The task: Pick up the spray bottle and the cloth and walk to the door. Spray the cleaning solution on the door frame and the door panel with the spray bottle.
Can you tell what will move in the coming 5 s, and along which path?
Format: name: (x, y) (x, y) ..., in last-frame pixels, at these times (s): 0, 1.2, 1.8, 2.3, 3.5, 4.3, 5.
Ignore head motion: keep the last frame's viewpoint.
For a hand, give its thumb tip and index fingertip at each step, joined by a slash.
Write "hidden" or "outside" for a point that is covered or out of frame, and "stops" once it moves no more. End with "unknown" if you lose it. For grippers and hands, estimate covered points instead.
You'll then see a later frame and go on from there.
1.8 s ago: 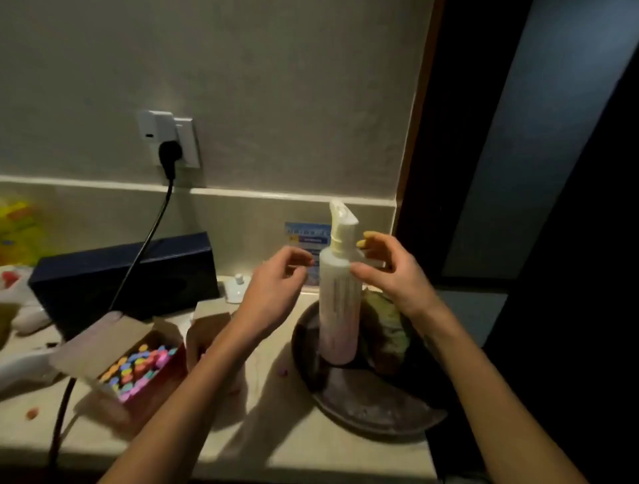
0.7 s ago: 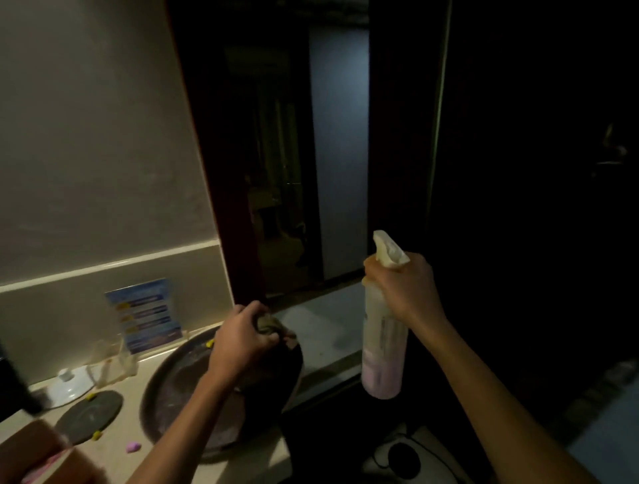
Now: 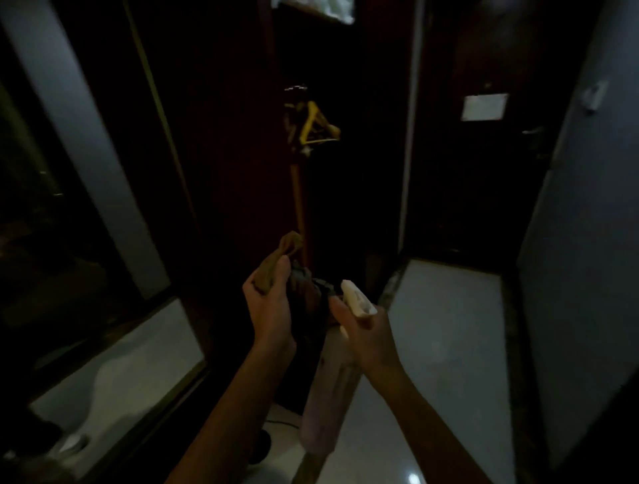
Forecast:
white spray bottle with pink liquid: (337, 369) (508, 182) (483, 140) (463, 124) (438, 106) stops
crumpled green cloth: (292, 279) (496, 154) (460, 114) (447, 102) (423, 96) stops
left hand: (285, 261)/(266, 264) (502, 157)/(495, 152) (458, 119)/(455, 111) (446, 107)/(442, 102) (424, 100)/(418, 96) stops
right hand: (331, 303)/(336, 286) (506, 154)/(503, 149) (483, 121)/(482, 121) (463, 107)/(464, 106) (439, 93)/(440, 96) stops

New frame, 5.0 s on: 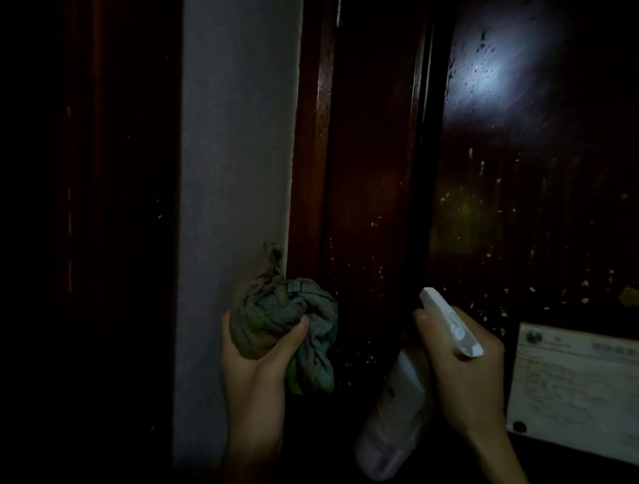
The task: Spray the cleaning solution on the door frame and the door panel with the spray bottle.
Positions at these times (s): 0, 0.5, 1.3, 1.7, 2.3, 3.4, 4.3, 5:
white spray bottle with pink liquid: (410, 385) (406, 391) (413, 432) (412, 447) (410, 452) (380, 463) outside outside
crumpled green cloth: (287, 322) (282, 322) (276, 331) (276, 348) (267, 361) (268, 380) (269, 402) (274, 410)
left hand: (307, 324)/(271, 292) (301, 321)/(269, 294) (292, 328)/(263, 304) (292, 346)/(261, 323) (285, 357)/(248, 330) (279, 374)/(250, 349) (281, 393)/(249, 365) (289, 408)/(258, 380)
right hand: (416, 311)/(416, 326) (411, 314)/(415, 322) (412, 335)/(411, 349) (415, 350)/(430, 393) (413, 364)/(434, 411) (382, 380)/(392, 418) (382, 429)/(393, 460) (402, 450)/(415, 478)

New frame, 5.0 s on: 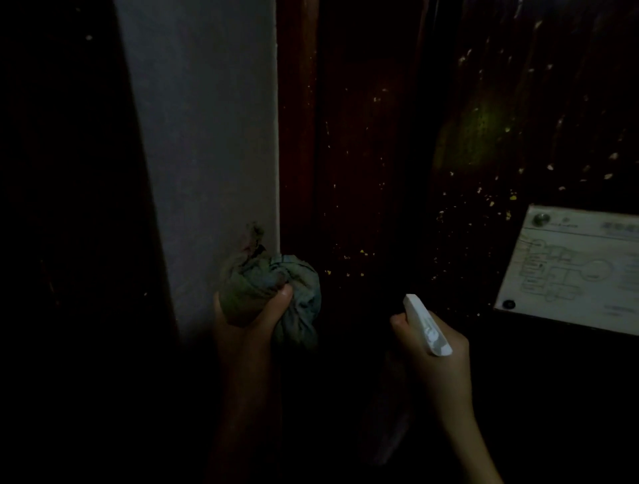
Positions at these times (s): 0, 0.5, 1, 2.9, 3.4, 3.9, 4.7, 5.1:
white spray bottle with pink liquid: (401, 379) (396, 384) (396, 389) hidden hidden (374, 408) (367, 401) (358, 389)
crumpled green cloth: (273, 290) (269, 295) (267, 296) hidden hidden (263, 303) stops

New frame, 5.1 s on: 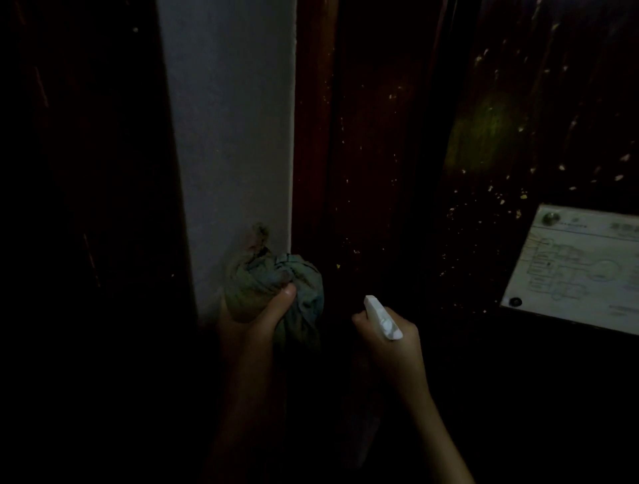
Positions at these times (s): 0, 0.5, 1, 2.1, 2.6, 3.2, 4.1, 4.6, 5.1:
white spray bottle with pink liquid: (367, 377) (361, 368) (369, 361) (468, 190) (538, 188) (554, 151) (582, 159) (578, 164) (586, 171)
crumpled green cloth: (277, 289) (277, 290) (282, 287) (358, 79) (428, 53) (431, 29) (440, 33) (440, 51) (444, 67)
left hand: (290, 288)/(265, 266) (293, 288)/(264, 266) (298, 287)/(271, 266) (385, 70)/(353, 40) (460, 40)/(420, 14) (464, 14)/outside (473, 24)/outside (471, 46)/(432, 16) (471, 63)/(436, 31)
right hand: (357, 318)/(371, 337) (350, 306)/(362, 325) (360, 301)/(365, 320) (484, 86)/(484, 105) (545, 70)/(545, 101) (585, 8)/(568, 48) (612, 18)/(608, 38) (615, 31)/(613, 53) (618, 43)/(606, 50)

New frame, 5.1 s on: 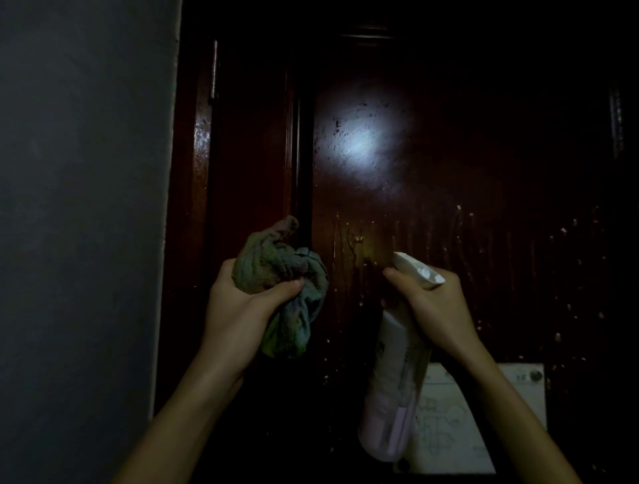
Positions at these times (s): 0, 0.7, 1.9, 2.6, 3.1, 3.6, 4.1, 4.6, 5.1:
white spray bottle with pink liquid: (400, 356) (405, 370) outside outside outside outside outside outside outside
crumpled green cloth: (283, 282) (288, 289) (249, 377) (247, 413) (250, 446) (263, 462) (266, 475) (314, 472) (513, 466)
left hand: (301, 282)/(274, 255) (307, 287)/(279, 263) (268, 377)/(240, 349) (265, 415)/(236, 382) (269, 447)/(238, 413) (284, 463)/(251, 425) (285, 478)/(254, 440) (334, 477)/(302, 439) (544, 474)/(490, 424)
right hand: (389, 268)/(385, 271) (394, 281)/(393, 291) (353, 407)/(360, 408) (355, 452)/(360, 463) outside outside outside outside outside

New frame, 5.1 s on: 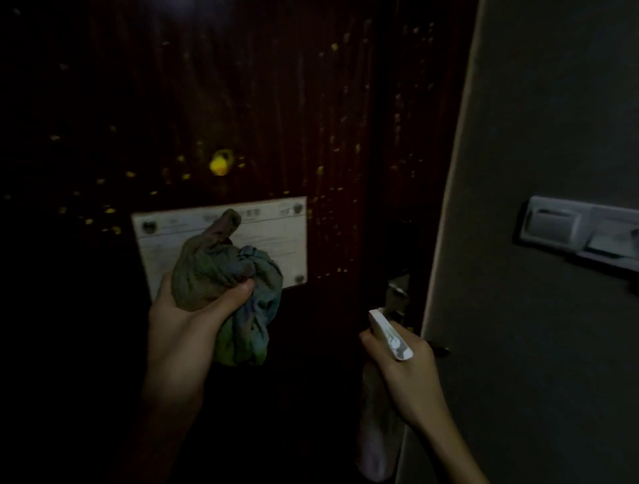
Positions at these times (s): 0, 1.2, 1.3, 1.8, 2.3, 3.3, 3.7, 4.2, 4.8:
white spray bottle with pink liquid: (382, 393) (493, 282) (490, 284) (487, 269) (481, 278) (478, 267) (479, 268) (481, 224) (470, 111)
crumpled green cloth: (230, 285) (411, 229) (410, 226) (410, 211) (403, 214) (397, 217) (405, 215) (411, 181) (374, 73)
left hand: (250, 284)/(220, 255) (440, 229)/(391, 206) (436, 227)/(394, 205) (436, 213)/(396, 192) (427, 215)/(387, 193) (415, 217)/(387, 199) (429, 215)/(393, 195) (442, 187)/(396, 161) (396, 73)/(365, 52)
right hand: (364, 334)/(376, 357) (482, 231)/(487, 250) (480, 230)/(486, 251) (479, 220)/(487, 242) (469, 229)/(472, 247) (466, 218)/(469, 233) (467, 216)/(471, 234) (471, 169)/(470, 194) (481, 12)/(473, 45)

